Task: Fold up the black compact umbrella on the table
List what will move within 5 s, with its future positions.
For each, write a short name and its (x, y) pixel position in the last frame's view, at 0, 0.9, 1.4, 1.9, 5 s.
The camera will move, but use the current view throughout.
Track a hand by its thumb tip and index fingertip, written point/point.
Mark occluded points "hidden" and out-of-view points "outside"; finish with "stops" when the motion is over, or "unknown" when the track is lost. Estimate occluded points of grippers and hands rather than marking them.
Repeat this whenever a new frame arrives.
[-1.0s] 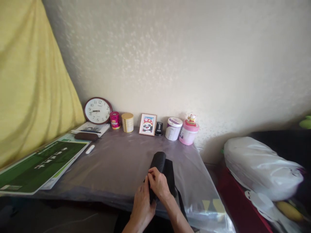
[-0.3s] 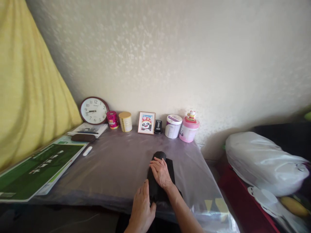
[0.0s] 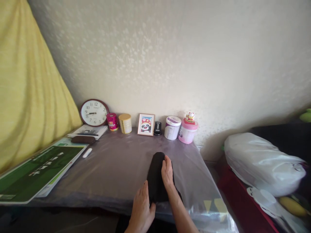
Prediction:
left hand: (149, 203)/(147, 181) (149, 202)/(147, 181) (149, 202)/(146, 181) (149, 202)/(147, 181) (168, 216)/(163, 197)
right hand: (164, 162)/(163, 156) (176, 187)/(178, 193) (177, 186)/(177, 185) (189, 189)/(188, 189) (164, 164)/(167, 160)

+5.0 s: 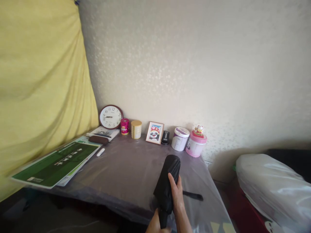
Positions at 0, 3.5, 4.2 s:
black compact umbrella: (167, 186) (172, 193) (166, 187)
left hand: (172, 230)/(167, 209) (173, 229)/(165, 192) (159, 209)/(160, 184)
right hand: (171, 174)/(173, 171) (172, 182)/(171, 182) unknown

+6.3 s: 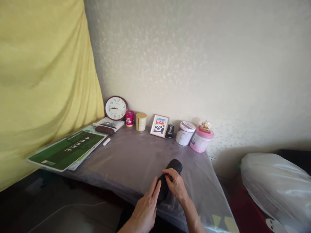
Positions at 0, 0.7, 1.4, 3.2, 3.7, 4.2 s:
black compact umbrella: (167, 180) (166, 181) (163, 177) (168, 170) (174, 178) (174, 178)
left hand: (150, 209)/(160, 182) (151, 201)/(155, 180) (148, 186)/(148, 172) unknown
right hand: (168, 176)/(162, 172) (196, 189)/(193, 187) (196, 192)/(192, 189) (190, 186)/(192, 188) (207, 185)/(204, 187) (183, 171)/(183, 170)

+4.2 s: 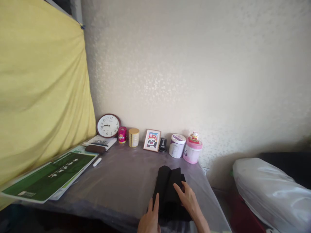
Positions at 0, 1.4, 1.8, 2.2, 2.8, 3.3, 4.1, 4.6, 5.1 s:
black compact umbrella: (168, 193) (171, 196) (170, 196) (169, 196) (172, 200) (172, 199) (171, 199) (170, 197) (167, 197)
left hand: (151, 228)/(157, 194) (160, 217)/(168, 202) (161, 216)/(168, 202) (158, 217)/(164, 201) outside/(164, 200) outside/(164, 200) outside/(164, 199) outside/(163, 200) outside/(161, 206)
right hand: (175, 184)/(177, 183) (160, 185)/(157, 187) (165, 180)/(161, 177) (170, 172)/(168, 169) (193, 190)/(192, 189) (190, 193)/(191, 193) (183, 181)/(182, 180) (176, 184)/(174, 180) (163, 181)/(164, 178)

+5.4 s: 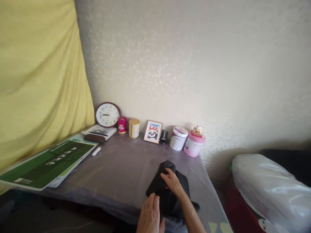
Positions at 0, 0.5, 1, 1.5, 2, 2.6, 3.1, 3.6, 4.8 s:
left hand: (163, 218)/(159, 197) (162, 220)/(166, 191) (158, 223)/(163, 190) (156, 219)/(160, 187) (157, 220)/(160, 187) (159, 223)/(162, 188) (160, 227)/(161, 190) (160, 224)/(160, 195) (157, 213)/(163, 189)
right hand: (162, 174)/(162, 170) (161, 182)/(156, 181) (165, 167)/(161, 167) (179, 184)/(177, 177) (185, 193)/(183, 187) (185, 180)/(183, 184) (170, 167)/(169, 167) (164, 168)/(164, 165) (163, 170)/(160, 169)

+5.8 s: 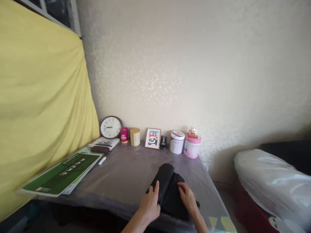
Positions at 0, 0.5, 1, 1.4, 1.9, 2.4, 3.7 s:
black compact umbrella: (167, 190) (169, 183) (165, 186) (167, 190) (166, 191) (165, 191) (161, 188)
left hand: (155, 208)/(158, 181) (150, 190)/(152, 185) (153, 205)/(153, 188) (154, 212)/(151, 189) (152, 213)/(150, 192) (153, 216)/(151, 192) (151, 205)/(161, 190)

